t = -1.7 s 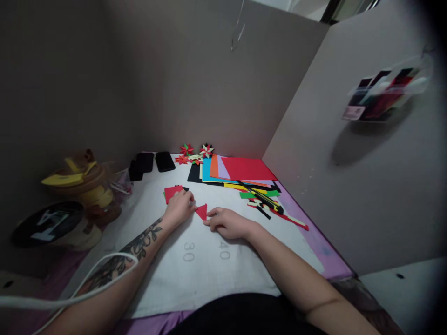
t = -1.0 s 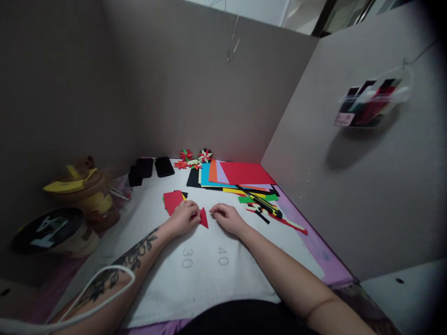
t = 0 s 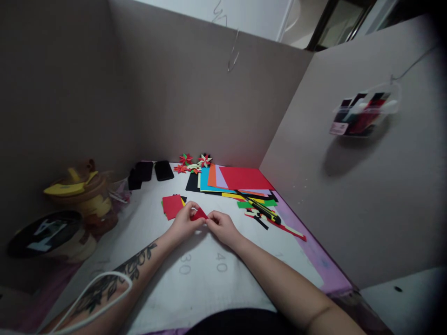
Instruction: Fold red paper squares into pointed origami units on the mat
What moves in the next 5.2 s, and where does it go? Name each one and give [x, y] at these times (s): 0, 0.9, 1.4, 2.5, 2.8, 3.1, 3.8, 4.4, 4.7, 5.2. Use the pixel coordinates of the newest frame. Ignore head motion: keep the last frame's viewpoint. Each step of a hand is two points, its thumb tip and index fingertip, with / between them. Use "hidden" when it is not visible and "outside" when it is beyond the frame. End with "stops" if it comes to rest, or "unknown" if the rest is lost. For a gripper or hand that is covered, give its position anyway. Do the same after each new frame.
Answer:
folded red paper origami unit: [200, 214] [196, 216] [203, 211] [205, 225] [203, 227] [203, 217] [200, 216] [203, 221] [198, 216] [202, 216]
left hand: [203, 219]/[199, 211] [203, 218]/[200, 208] [202, 212]/[198, 203] [199, 221]/[204, 221] [199, 221]/[204, 222] [204, 221]/[202, 223] [204, 219]/[202, 223] [199, 220]/[204, 220] [203, 218]/[203, 220] [204, 221]/[202, 225]
right hand: [208, 221]/[208, 225] [208, 224]/[208, 229] [211, 220]/[213, 224] [211, 227]/[206, 222] [210, 230]/[208, 227] [211, 221]/[209, 219] [212, 221]/[209, 215] [211, 226]/[210, 223] [212, 219]/[210, 221] [210, 219]/[212, 218]

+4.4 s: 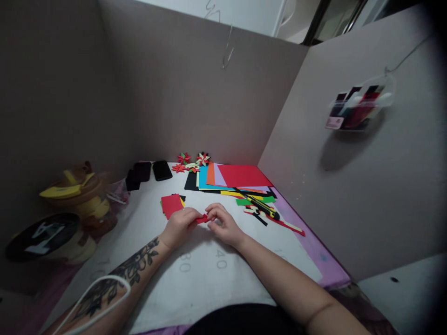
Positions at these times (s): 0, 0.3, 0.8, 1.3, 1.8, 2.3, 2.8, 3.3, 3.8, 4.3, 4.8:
folded red paper origami unit: [202, 220] [197, 215] [201, 215] [200, 213] [199, 212] [202, 212] [198, 216] [200, 215] [198, 216] [211, 208] [214, 212]
left hand: [198, 219]/[203, 219] [202, 217]/[203, 218] [203, 220]/[201, 223] [206, 219]/[203, 218] [205, 217]/[201, 213] [206, 215]/[205, 215] [206, 217]/[204, 213] [203, 214]/[200, 213] [203, 217]/[203, 210] [208, 219]/[207, 220] [204, 215]/[207, 216]
right hand: [210, 224]/[208, 221] [211, 218]/[209, 219] [209, 218]/[211, 216] [210, 218]/[212, 210] [213, 218]/[209, 212] [212, 215]/[209, 216] [211, 218]/[211, 215] [211, 215]/[217, 210] [209, 219]/[210, 212] [211, 216]/[214, 209] [212, 215]/[214, 210]

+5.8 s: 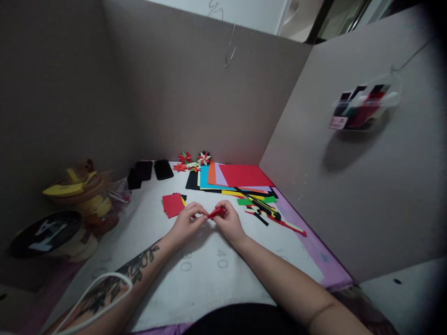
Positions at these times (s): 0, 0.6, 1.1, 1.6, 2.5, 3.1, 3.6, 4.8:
folded red paper origami unit: [217, 212] [217, 211] [213, 212] [216, 209] [214, 209] [215, 212] [217, 213] [199, 211]
left hand: [206, 215]/[208, 218] [207, 217]/[210, 217] [204, 215]/[203, 214] [202, 216]/[202, 211] [205, 215]/[207, 213] [205, 215]/[205, 215] [206, 218]/[205, 218] [200, 215]/[199, 209]
right hand: [215, 217]/[217, 209] [213, 216]/[217, 210] [209, 219]/[213, 209] [214, 213]/[219, 206] [212, 215]/[217, 206] [211, 215]/[218, 204] [210, 216]/[216, 203] [203, 213]/[206, 219]

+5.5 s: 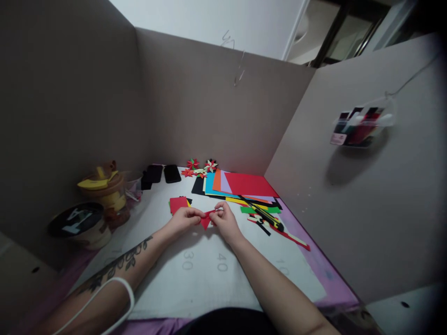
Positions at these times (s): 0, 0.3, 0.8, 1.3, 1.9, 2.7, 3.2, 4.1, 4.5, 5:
folded red paper origami unit: [206, 220] [206, 215] [208, 210] [209, 210] [207, 220] [204, 214] [205, 218] [208, 217] [209, 220] [207, 214]
left hand: [201, 220]/[205, 217] [198, 217]/[204, 212] [203, 215]/[203, 214] [207, 217]/[202, 211] [208, 221]/[205, 210] [204, 217]/[201, 208] [204, 214]/[203, 218] [203, 213]/[206, 215] [204, 216]/[206, 219] [201, 212]/[203, 212]

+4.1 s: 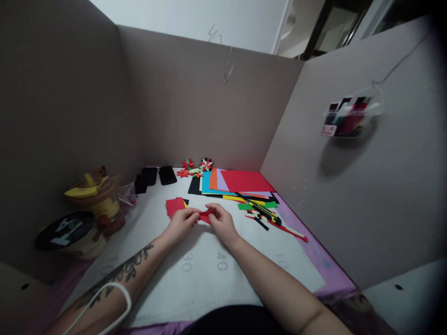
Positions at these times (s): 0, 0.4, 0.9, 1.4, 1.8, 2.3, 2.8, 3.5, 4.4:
left hand: [199, 214]/[203, 215] [200, 216]/[203, 218] [197, 213]/[199, 212] [199, 214]/[202, 212] [200, 211]/[203, 211] [200, 214]/[203, 212] [203, 218]/[205, 215] [201, 215]/[202, 219] [203, 222]/[203, 209]
right hand: [211, 215]/[206, 207] [209, 210]/[207, 216] [208, 214]/[207, 211] [209, 212]/[209, 211] [207, 212]/[208, 211] [207, 215]/[206, 214] [208, 216]/[206, 217] [208, 216]/[205, 218] [209, 216]/[208, 219]

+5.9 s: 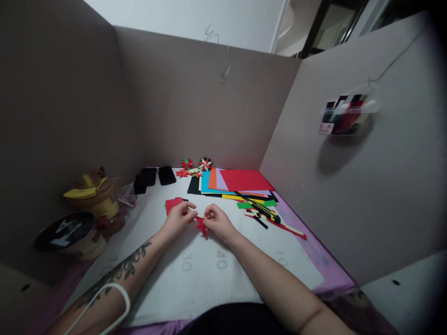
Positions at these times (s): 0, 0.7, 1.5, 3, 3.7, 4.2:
folded red paper origami unit: [202, 226] [211, 206] [210, 206] [210, 202] stops
red paper square: [172, 205] [172, 205] [175, 206] [196, 209] [200, 213] [202, 214]
left hand: [197, 212]/[196, 208] [181, 218]/[180, 213] [180, 217]/[179, 217] [194, 212]/[189, 209] [199, 216]/[196, 221] [199, 216]/[194, 222]
right hand: [204, 221]/[207, 215] [216, 205]/[211, 204] [210, 212]/[210, 208] [206, 211]/[204, 210] [206, 211]/[208, 214] [206, 212]/[208, 214]

